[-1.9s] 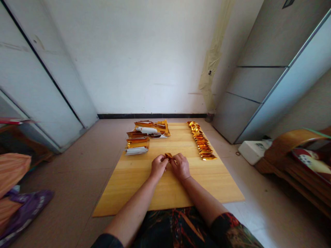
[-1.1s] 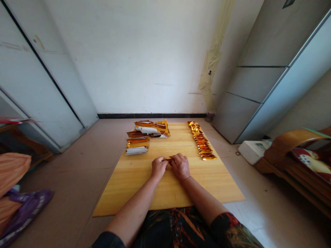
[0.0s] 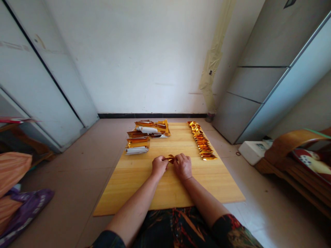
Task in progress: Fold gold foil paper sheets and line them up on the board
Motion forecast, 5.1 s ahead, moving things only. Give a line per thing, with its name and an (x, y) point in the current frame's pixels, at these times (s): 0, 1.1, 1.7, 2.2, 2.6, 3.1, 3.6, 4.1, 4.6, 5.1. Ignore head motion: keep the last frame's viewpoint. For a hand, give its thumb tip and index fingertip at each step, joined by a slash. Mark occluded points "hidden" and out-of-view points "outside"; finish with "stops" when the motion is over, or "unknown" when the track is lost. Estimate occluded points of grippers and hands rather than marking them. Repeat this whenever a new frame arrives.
folded gold foil paper: (170, 158) (171, 157) (174, 157) (214, 161) (212, 160) stops
left hand: (167, 161)/(167, 163) (167, 160)/(168, 161) (170, 161)/(169, 162) (170, 162)/(170, 163) (170, 162)/(170, 163) (170, 162)/(170, 163) (170, 162)/(170, 163) (144, 146)/(145, 143) (135, 149)/(136, 151) (139, 147)/(134, 150)
right hand: (176, 158)/(175, 160) (178, 160)/(176, 159) (181, 158)/(180, 162) (220, 162)/(219, 165) (218, 161)/(218, 164) (216, 158)/(216, 161) (215, 160)/(214, 159) (187, 161)/(185, 163) (168, 162)/(168, 163) (168, 163)/(168, 163)

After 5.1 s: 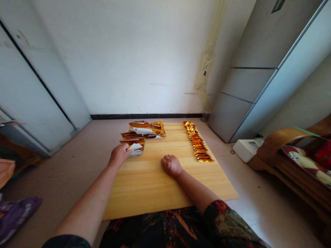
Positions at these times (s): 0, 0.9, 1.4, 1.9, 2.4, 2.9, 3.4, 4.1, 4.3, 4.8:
white-backed gold foil sheet: (134, 147) (135, 147) (136, 134) (164, 153) (163, 157) (169, 163) (162, 167) (164, 174) stops
left hand: (133, 149)/(128, 152) (131, 146)/(131, 146) (130, 133)/(130, 132) (153, 151)/(151, 153) (160, 160)/(157, 161) (157, 164)/(160, 175) (159, 162)/(158, 156) (159, 168)/(160, 163) (160, 167)/(162, 165) (156, 169)/(162, 163)
right hand: (163, 164)/(163, 164) (163, 163)/(164, 164) (164, 162)/(163, 163) (171, 148)/(170, 143) (168, 150)/(173, 144) (167, 158)/(168, 144) (164, 165)/(165, 150) (170, 163)/(168, 162) stops

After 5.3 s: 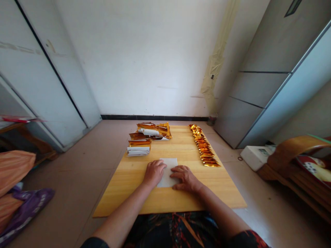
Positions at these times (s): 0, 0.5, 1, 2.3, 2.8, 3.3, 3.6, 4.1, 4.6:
white-backed gold foil sheet: (168, 172) (168, 165) (169, 165) (166, 164) (167, 164) stops
right hand: (173, 190)/(170, 177) (171, 169)/(170, 171) (174, 167)/(173, 157) (170, 161)/(172, 159) (171, 164)/(172, 159) (171, 164)/(172, 159) (170, 161)/(171, 158) (174, 159)/(175, 160) (175, 159)/(176, 157)

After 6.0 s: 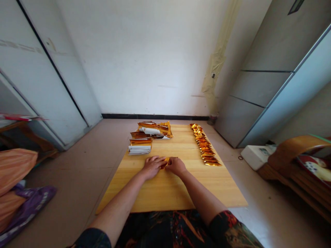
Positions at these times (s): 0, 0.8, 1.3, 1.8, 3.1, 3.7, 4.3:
left hand: (159, 167)/(168, 162) (162, 167)/(168, 162) (161, 168)/(168, 162) (161, 170)/(168, 162) (165, 164)/(167, 165) (163, 159)/(163, 152) (162, 162)/(164, 153)
right hand: (166, 168)/(168, 166) (167, 168)/(168, 165) (177, 170)/(176, 167) (185, 170)/(182, 167) (175, 168)/(174, 167) (176, 157)/(177, 158) (176, 158)/(177, 159)

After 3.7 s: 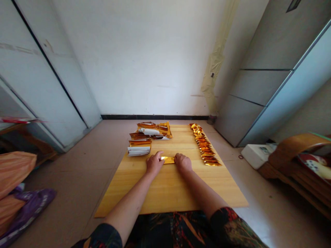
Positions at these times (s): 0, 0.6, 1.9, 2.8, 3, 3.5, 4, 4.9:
white-backed gold foil sheet: (169, 160) (168, 161) (168, 161) (169, 161) (170, 161) (175, 162) stops
left hand: (162, 160)/(163, 153) (162, 163)/(163, 154) (162, 160)/(163, 158) (163, 161)/(163, 162) (165, 162)/(165, 165) (169, 163)/(173, 163) (171, 162)/(172, 161) (170, 163)/(171, 160)
right hand: (175, 157)/(176, 159) (175, 158)/(176, 159) (175, 159)/(176, 160) (176, 159)/(176, 159) (175, 159)/(176, 160) (183, 161)/(182, 163) (182, 160)/(181, 162) (172, 163)/(180, 158)

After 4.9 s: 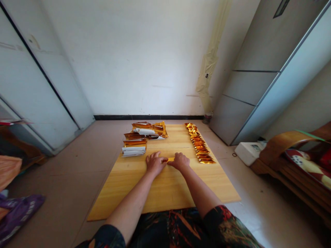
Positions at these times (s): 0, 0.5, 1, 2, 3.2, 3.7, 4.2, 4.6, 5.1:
left hand: (166, 162)/(167, 159) (165, 163)/(167, 159) (164, 162)/(167, 159) (160, 163)/(166, 157) (162, 164)/(165, 165) (161, 166)/(164, 166) (159, 165)/(163, 166) (162, 164)/(162, 165) (161, 162)/(160, 164)
right hand: (168, 162)/(175, 157) (175, 164)/(177, 159) (180, 163)/(179, 161) (179, 161)/(177, 156) (171, 167)/(169, 167) (175, 166)/(173, 167) (175, 165)/(173, 166) (175, 163)/(174, 165) (175, 162)/(178, 163)

